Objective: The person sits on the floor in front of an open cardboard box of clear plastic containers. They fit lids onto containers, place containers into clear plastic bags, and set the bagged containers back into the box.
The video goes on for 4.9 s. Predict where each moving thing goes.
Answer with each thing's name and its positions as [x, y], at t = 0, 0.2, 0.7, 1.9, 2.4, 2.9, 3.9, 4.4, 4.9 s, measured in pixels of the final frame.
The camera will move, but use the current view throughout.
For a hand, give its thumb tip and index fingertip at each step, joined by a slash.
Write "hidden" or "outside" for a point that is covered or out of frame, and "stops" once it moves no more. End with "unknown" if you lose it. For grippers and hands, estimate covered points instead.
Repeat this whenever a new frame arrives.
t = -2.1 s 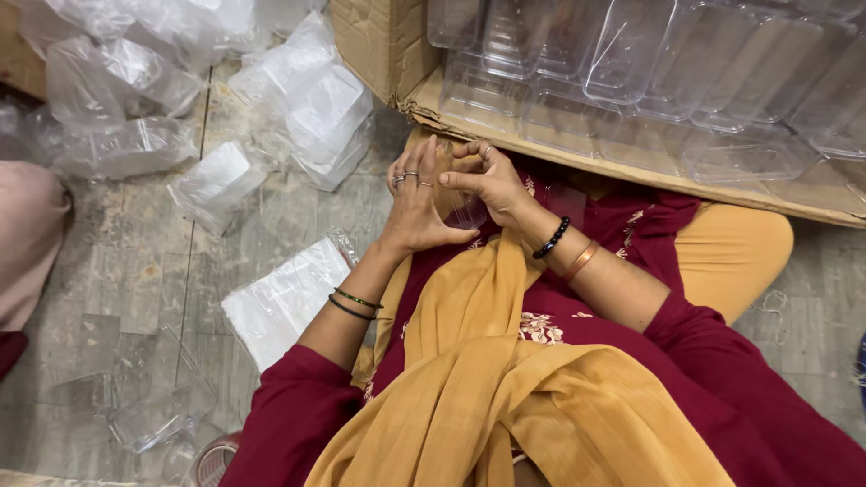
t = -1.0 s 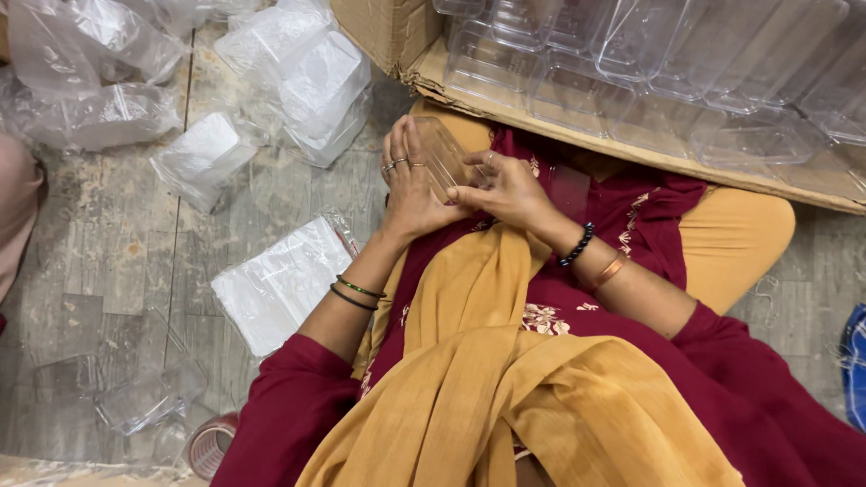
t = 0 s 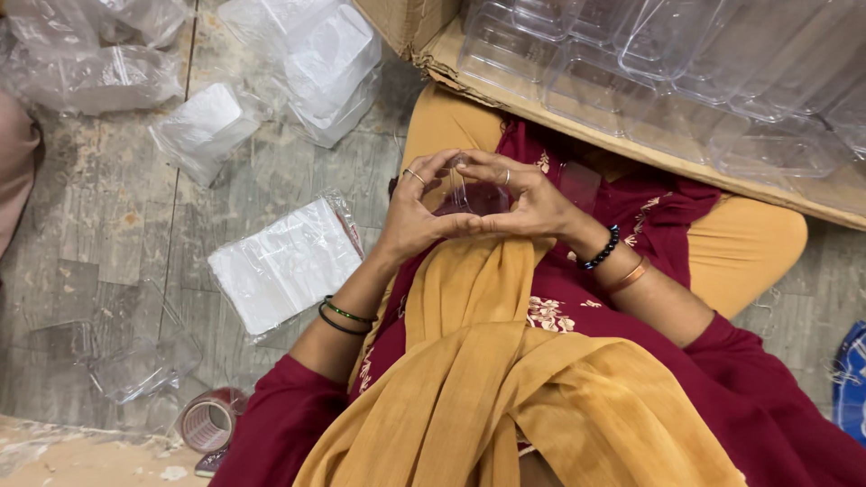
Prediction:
clear plastic container with lid: [467, 196] [468, 195] [471, 192] [472, 175] [473, 178] [470, 171] [464, 162] [460, 162] [463, 201]
left hand: [477, 222]/[456, 152] [476, 223]/[461, 155] [481, 222]/[475, 150] [487, 217]/[445, 125] [484, 216]/[438, 137] [492, 214]/[439, 128] [484, 207]/[439, 114] [490, 212]/[435, 117] [450, 194]/[479, 144]
right hand: [477, 227]/[462, 172] [479, 229]/[470, 173] [482, 224]/[474, 171] [464, 164]/[465, 114] [456, 168]/[463, 122] [451, 154]/[461, 118] [475, 190]/[475, 142] [469, 193]/[469, 146] [497, 239]/[472, 166]

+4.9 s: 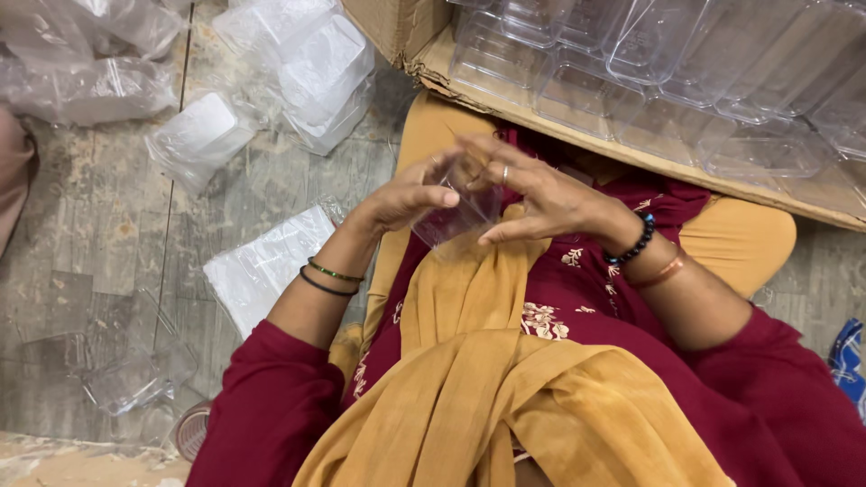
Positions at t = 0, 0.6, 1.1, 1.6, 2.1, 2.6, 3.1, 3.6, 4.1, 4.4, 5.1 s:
clear plastic container with lid: [457, 206] [457, 194] [454, 193] [453, 192] [467, 174] [463, 180] [455, 166] [446, 154] [439, 195] [439, 174] [448, 169]
left hand: [444, 199]/[473, 149] [461, 214]/[443, 155] [451, 204]/[437, 143] [452, 211]/[443, 145] [482, 224]/[434, 124] [475, 224]/[436, 134] [478, 211]/[427, 123] [468, 204]/[422, 106] [421, 198]/[463, 146] [423, 156]/[459, 136] [459, 203]/[431, 136]
right hand: [492, 243]/[466, 171] [470, 231]/[461, 175] [474, 219]/[468, 163] [471, 218]/[465, 163] [464, 169]/[469, 134] [460, 170]/[467, 142] [465, 192]/[462, 154] [458, 194]/[459, 155] [461, 229]/[439, 178] [461, 204]/[445, 153] [466, 209]/[467, 153]

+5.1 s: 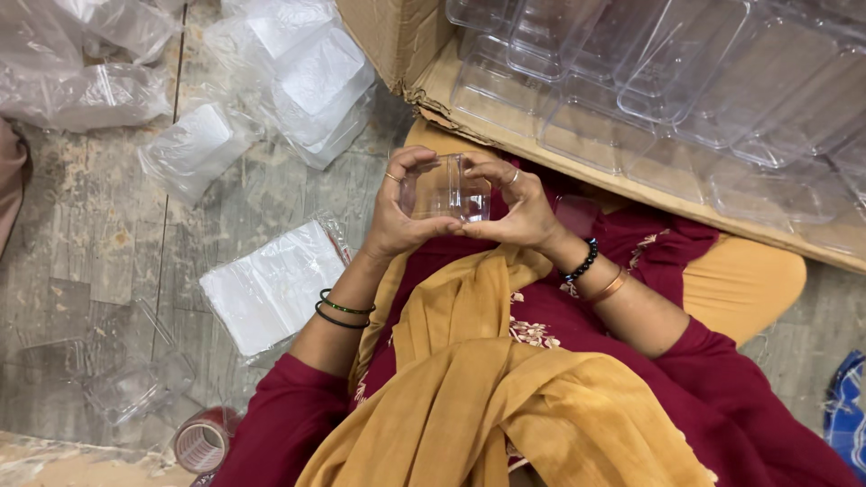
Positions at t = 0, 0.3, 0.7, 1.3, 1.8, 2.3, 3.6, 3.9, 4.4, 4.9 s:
clear plastic container with lid: [448, 189] [445, 183] [451, 171] [447, 173] [435, 169] [434, 168] [540, 111] [581, 50] [586, 31] [605, 29]
clear plastic container: [675, 61] [675, 61] [675, 61] [675, 61] [675, 61] [675, 61] [675, 61] [675, 61] [675, 61] [645, 48]
left hand: [459, 225]/[431, 156] [463, 216]/[438, 142] [463, 214]/[434, 127] [471, 217]/[420, 128] [476, 208]/[408, 118] [470, 188]/[402, 102] [493, 68]/[495, 77] [538, 0]/outside [514, 15]/outside [487, 31]/outside
right hand: [465, 230]/[468, 174] [468, 214]/[475, 157] [453, 178]/[466, 125] [434, 159]/[457, 130] [458, 204]/[458, 152] [448, 186]/[451, 149] [554, 110]/[636, 61] [545, 6]/outside [523, 23]/outside [631, 31]/outside

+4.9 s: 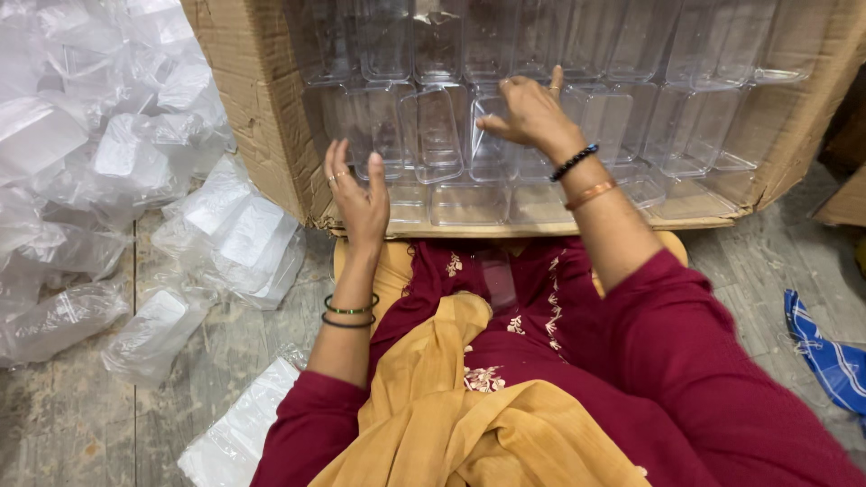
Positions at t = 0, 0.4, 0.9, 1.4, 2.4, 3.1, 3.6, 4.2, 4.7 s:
clear plastic container: [494, 133] [403, 149] [376, 228] [412, 258] [392, 265] [485, 131] [454, 132] stops
clear rectangular plastic lid: hidden [488, 191] [480, 294] [438, 272] [402, 279] [486, 135] stops
left hand: [374, 160]/[345, 143] [413, 168]/[407, 151] [345, 215]/[339, 177] [355, 227]/[386, 205] [397, 242]/[360, 206] [405, 136]/[329, 111] [397, 142]/[320, 113] [542, 278]/[543, 255] [508, 270]/[505, 251]
right hand: [484, 125]/[506, 79] [488, 124]/[494, 114] [459, 243]/[457, 223] [423, 230]/[438, 205] [419, 252]/[411, 206] [476, 137]/[527, 104] [492, 157]/[517, 161] [630, 212]/[605, 173] [634, 204]/[620, 184]

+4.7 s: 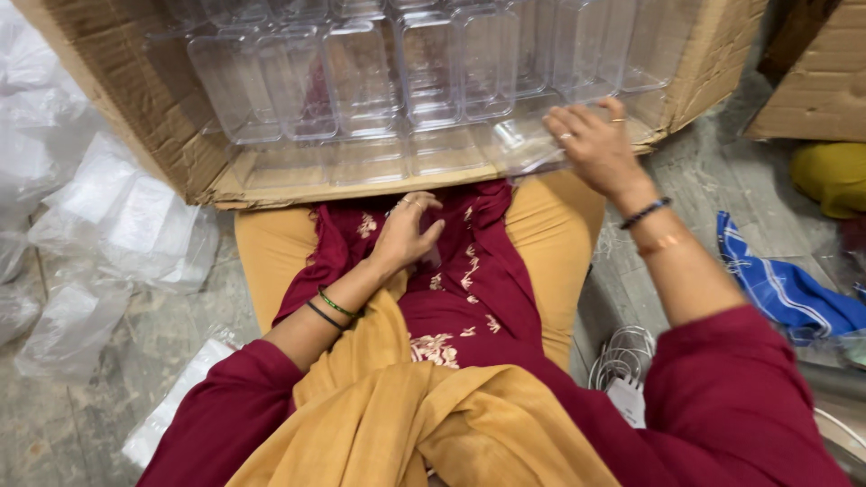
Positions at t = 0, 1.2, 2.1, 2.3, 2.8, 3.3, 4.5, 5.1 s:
clear plastic container with lid: [548, 139] [330, 242] [297, 248] [301, 252] [297, 255] [297, 252] [246, 299] [234, 301]
left hand: [444, 223]/[440, 203] [296, 189]/[313, 143] [360, 275]/[271, 211] [363, 272]/[281, 214] [366, 277]/[278, 223] [366, 273]/[276, 218] [274, 248]/[323, 213] [329, 294]/[279, 233]
right hand: [563, 139]/[546, 119] [382, 227]/[387, 170] [318, 227]/[318, 196] [322, 233]/[321, 202] [325, 237]/[321, 204] [325, 236]/[324, 203] [340, 303]/[290, 233] [357, 298]/[321, 230]

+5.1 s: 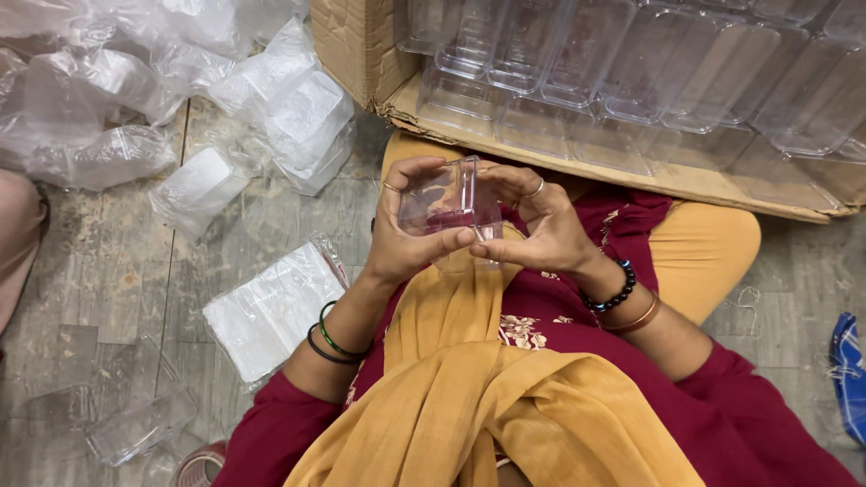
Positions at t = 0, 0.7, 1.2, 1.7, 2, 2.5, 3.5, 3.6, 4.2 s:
clear plastic container with lid: [449, 203] [440, 203] [447, 205] [444, 201] [441, 193] [440, 190] [467, 274] stops
left hand: [467, 238]/[438, 165] [456, 217]/[413, 146] [469, 245]/[407, 170] [471, 239]/[410, 162] [466, 230]/[413, 150] [467, 215]/[410, 145] [433, 232]/[468, 205] [474, 271]/[467, 214] [497, 314]/[474, 220]
right hand: [483, 252]/[484, 176] [436, 200]/[439, 157] [431, 201]/[435, 166] [429, 189]/[445, 171] [459, 229]/[457, 187] [445, 213]/[454, 195] [506, 304]/[492, 243] [503, 310]/[492, 252] [513, 322]/[503, 265]

